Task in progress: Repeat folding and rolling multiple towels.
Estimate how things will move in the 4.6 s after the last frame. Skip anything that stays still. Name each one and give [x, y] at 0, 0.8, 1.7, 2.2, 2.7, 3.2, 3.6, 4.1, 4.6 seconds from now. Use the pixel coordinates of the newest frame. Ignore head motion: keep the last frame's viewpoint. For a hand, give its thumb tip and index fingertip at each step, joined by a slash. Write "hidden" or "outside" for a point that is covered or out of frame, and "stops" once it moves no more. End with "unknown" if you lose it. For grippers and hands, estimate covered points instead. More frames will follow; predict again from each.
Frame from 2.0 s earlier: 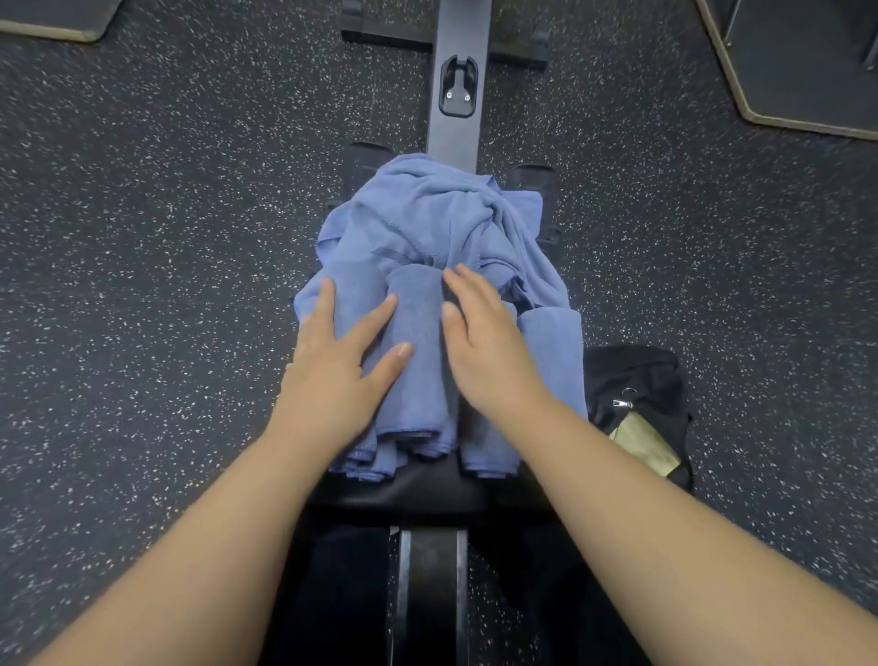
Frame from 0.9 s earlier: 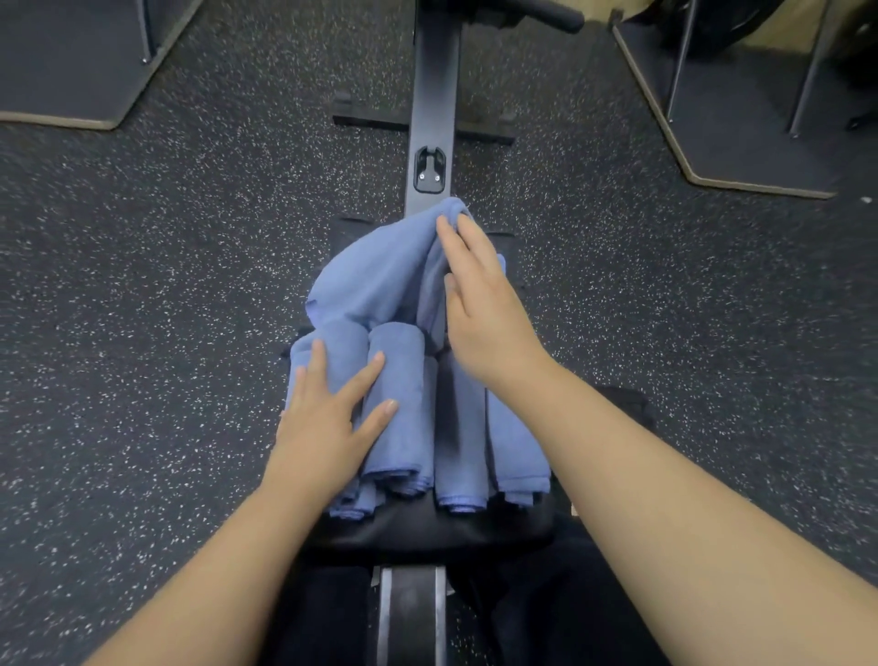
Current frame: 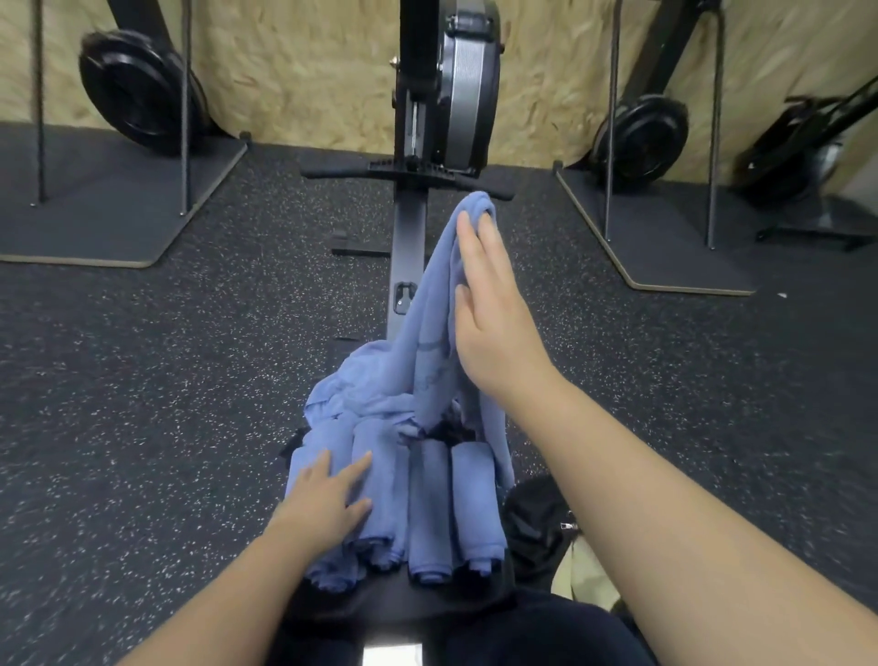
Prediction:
blue microfiber towel: [439, 330] [626, 519] hidden hidden hidden hidden hidden hidden hidden
left hand: [371, 495]/[365, 443] [698, 368]/[704, 286] unknown
right hand: [467, 286]/[458, 213] [665, 399]/[662, 230] outside unknown

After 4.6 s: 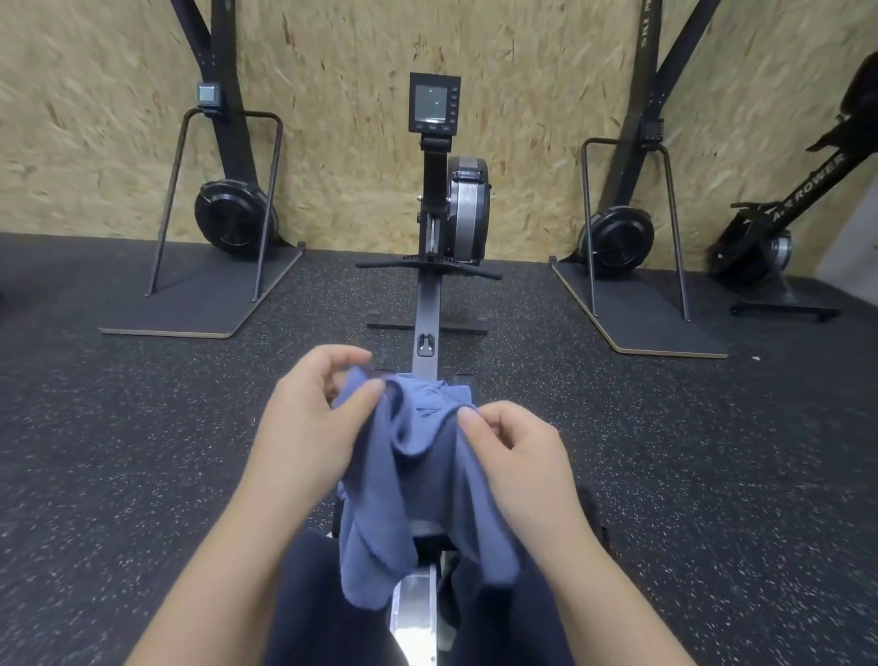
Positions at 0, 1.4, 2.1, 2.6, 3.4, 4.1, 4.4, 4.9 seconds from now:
blue microfiber towel: [423, 474] [470, 502] [437, 518] [434, 521] [432, 538] [436, 538] [460, 514] [485, 459]
left hand: [381, 382]/[380, 362] [458, 453]/[491, 454] [418, 423]/[452, 413] [444, 415]/[443, 419] [451, 417]/[457, 419] [464, 400]/[451, 409] [462, 411]/[467, 410] [377, 393]/[358, 400]
right hand: [458, 412]/[462, 435] [478, 407]/[472, 390] [464, 423]/[493, 437] [475, 401]/[476, 409] [458, 417]/[414, 401] [454, 419]/[436, 377] [508, 375]/[484, 371] [656, 358]/[632, 352]

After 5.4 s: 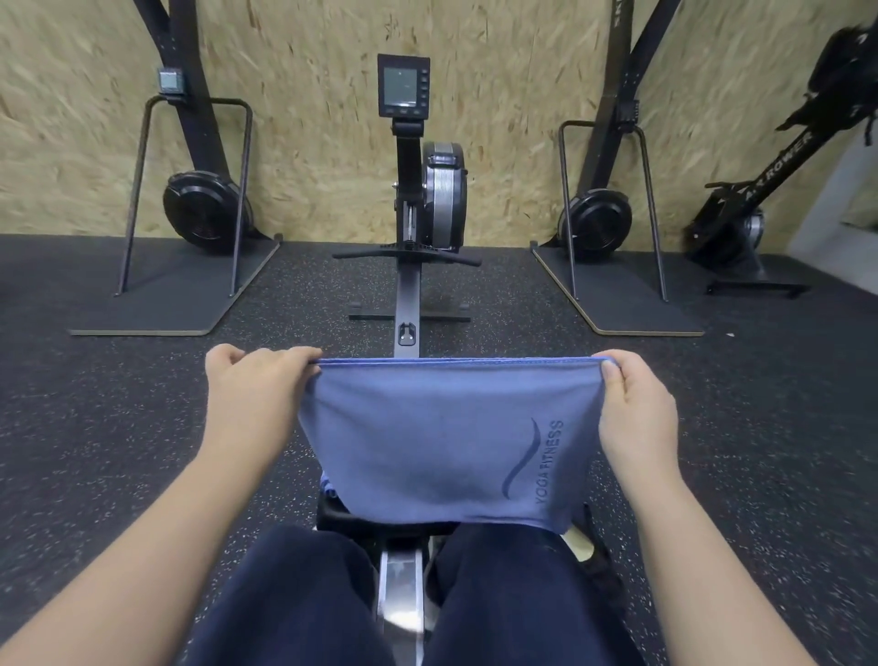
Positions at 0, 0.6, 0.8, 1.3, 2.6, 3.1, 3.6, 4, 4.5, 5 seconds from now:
blue microfiber towel: [450, 439] [458, 433] [470, 441] [467, 490] [417, 519] [429, 504] [413, 424] [410, 425] [427, 442] [435, 443]
left hand: [296, 372]/[307, 365] [317, 353]/[313, 368] [347, 344]/[336, 363] [443, 411]/[453, 376] [450, 399]/[412, 400] [403, 414]/[400, 413] [369, 369]/[336, 373] [329, 390]/[363, 374] [367, 420]/[377, 409] [389, 411]/[392, 407]
right hand: [612, 363]/[591, 360] [628, 350]/[610, 346] [624, 347]/[605, 346] [518, 334]/[511, 344] [424, 399]/[414, 390] [461, 368]/[447, 363] [492, 326]/[479, 324] [483, 351]/[475, 357] [478, 388]/[477, 378] [479, 410]/[478, 408]

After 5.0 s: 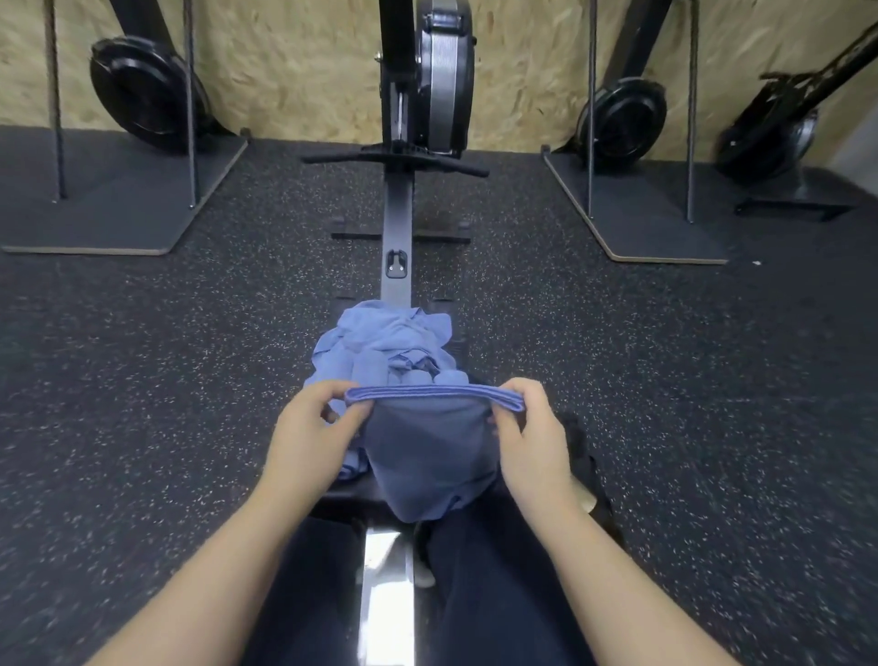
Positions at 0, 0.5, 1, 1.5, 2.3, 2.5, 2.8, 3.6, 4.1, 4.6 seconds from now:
blue microfiber towel: [431, 446] [427, 386] [424, 367] [428, 386] [427, 394] [425, 386] [424, 390] [429, 386] stops
left hand: [366, 397]/[370, 396] [366, 327]/[372, 317] [376, 298]/[384, 290] [388, 316]/[390, 313] [406, 371]/[413, 339] [420, 425]/[415, 418] [395, 445]/[400, 427] [394, 442]/[406, 429] [379, 451]/[392, 450] [382, 433]/[389, 438]
right hand: [493, 398]/[492, 401] [485, 335]/[479, 330] [474, 302]/[467, 303] [465, 316]/[459, 318] [452, 357]/[456, 332] [450, 400]/[447, 374] [437, 474]/[438, 431] [479, 436]/[457, 431] [488, 462]/[477, 446] [472, 423]/[472, 424]

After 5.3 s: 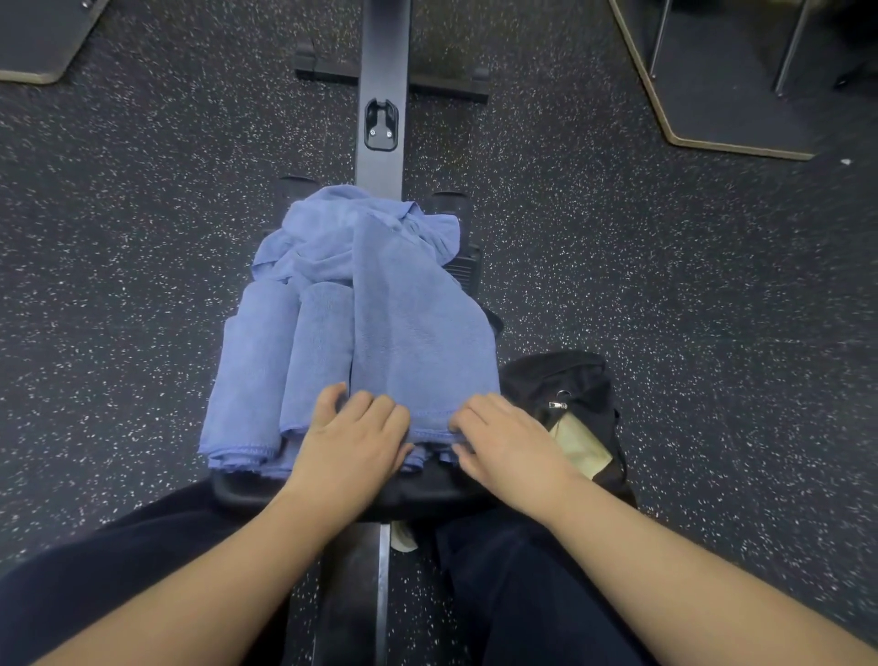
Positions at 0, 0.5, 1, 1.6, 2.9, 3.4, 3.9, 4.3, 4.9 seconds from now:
left hand: [388, 432]/[373, 432] [368, 414]/[382, 415] [382, 427]/[387, 430] [373, 420]/[383, 423] [361, 409]/[369, 409] [393, 411]/[400, 409] [383, 407]/[398, 397] [387, 402]/[405, 379] [382, 431]/[412, 411]
right hand: [461, 449]/[466, 440] [455, 428]/[460, 422] [475, 427]/[465, 420] [461, 424]/[461, 422] [484, 403]/[464, 400] [473, 409]/[466, 405] [477, 396]/[461, 389] [485, 394]/[462, 374] [496, 427]/[471, 409]

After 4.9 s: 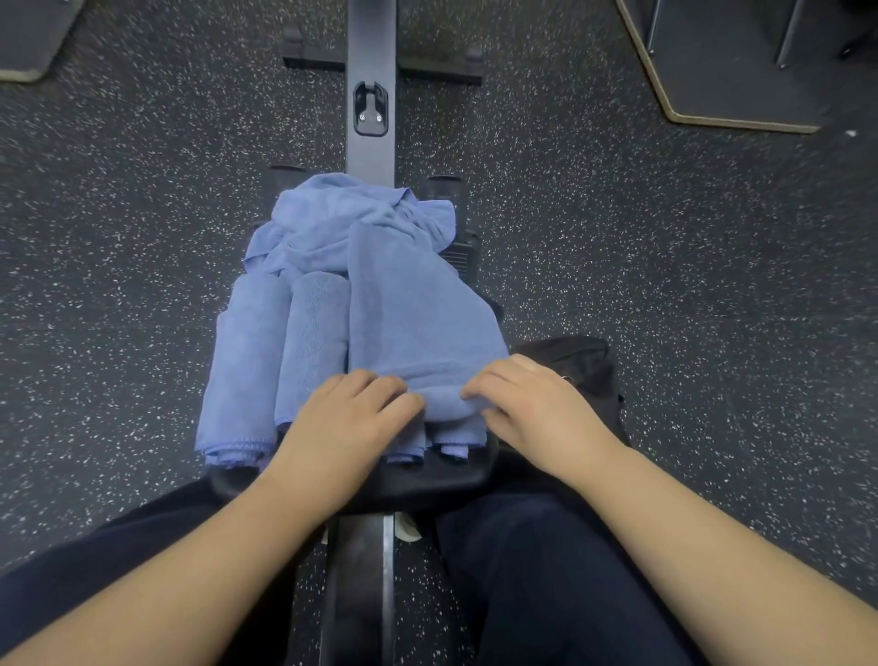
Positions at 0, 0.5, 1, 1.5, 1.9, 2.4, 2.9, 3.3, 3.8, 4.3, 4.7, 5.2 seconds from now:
blue microfiber towel: [418, 341] [423, 358] [421, 350] [421, 348] [420, 347] [417, 337] [417, 332] [418, 329] [416, 324] [417, 320] [420, 327] [427, 384]
left hand: [380, 422]/[411, 402] [359, 436]/[391, 424] [378, 416]/[388, 411] [397, 419]/[396, 406] [377, 405]/[390, 395] [373, 395]/[385, 381] [376, 380]/[387, 367] [388, 388]/[400, 372] [385, 386]/[390, 360] [389, 376]/[395, 353] [388, 370]/[399, 349] [390, 430]/[403, 406]
right hand: [497, 415]/[471, 398] [479, 412]/[459, 397] [480, 410]/[466, 394] [481, 416]/[466, 397] [488, 402]/[461, 383] [482, 393]/[461, 375] [471, 378]/[457, 367] [474, 373]/[460, 357] [468, 373]/[454, 359] [469, 361]/[452, 344] [479, 365]/[458, 347] [488, 447]/[466, 413]

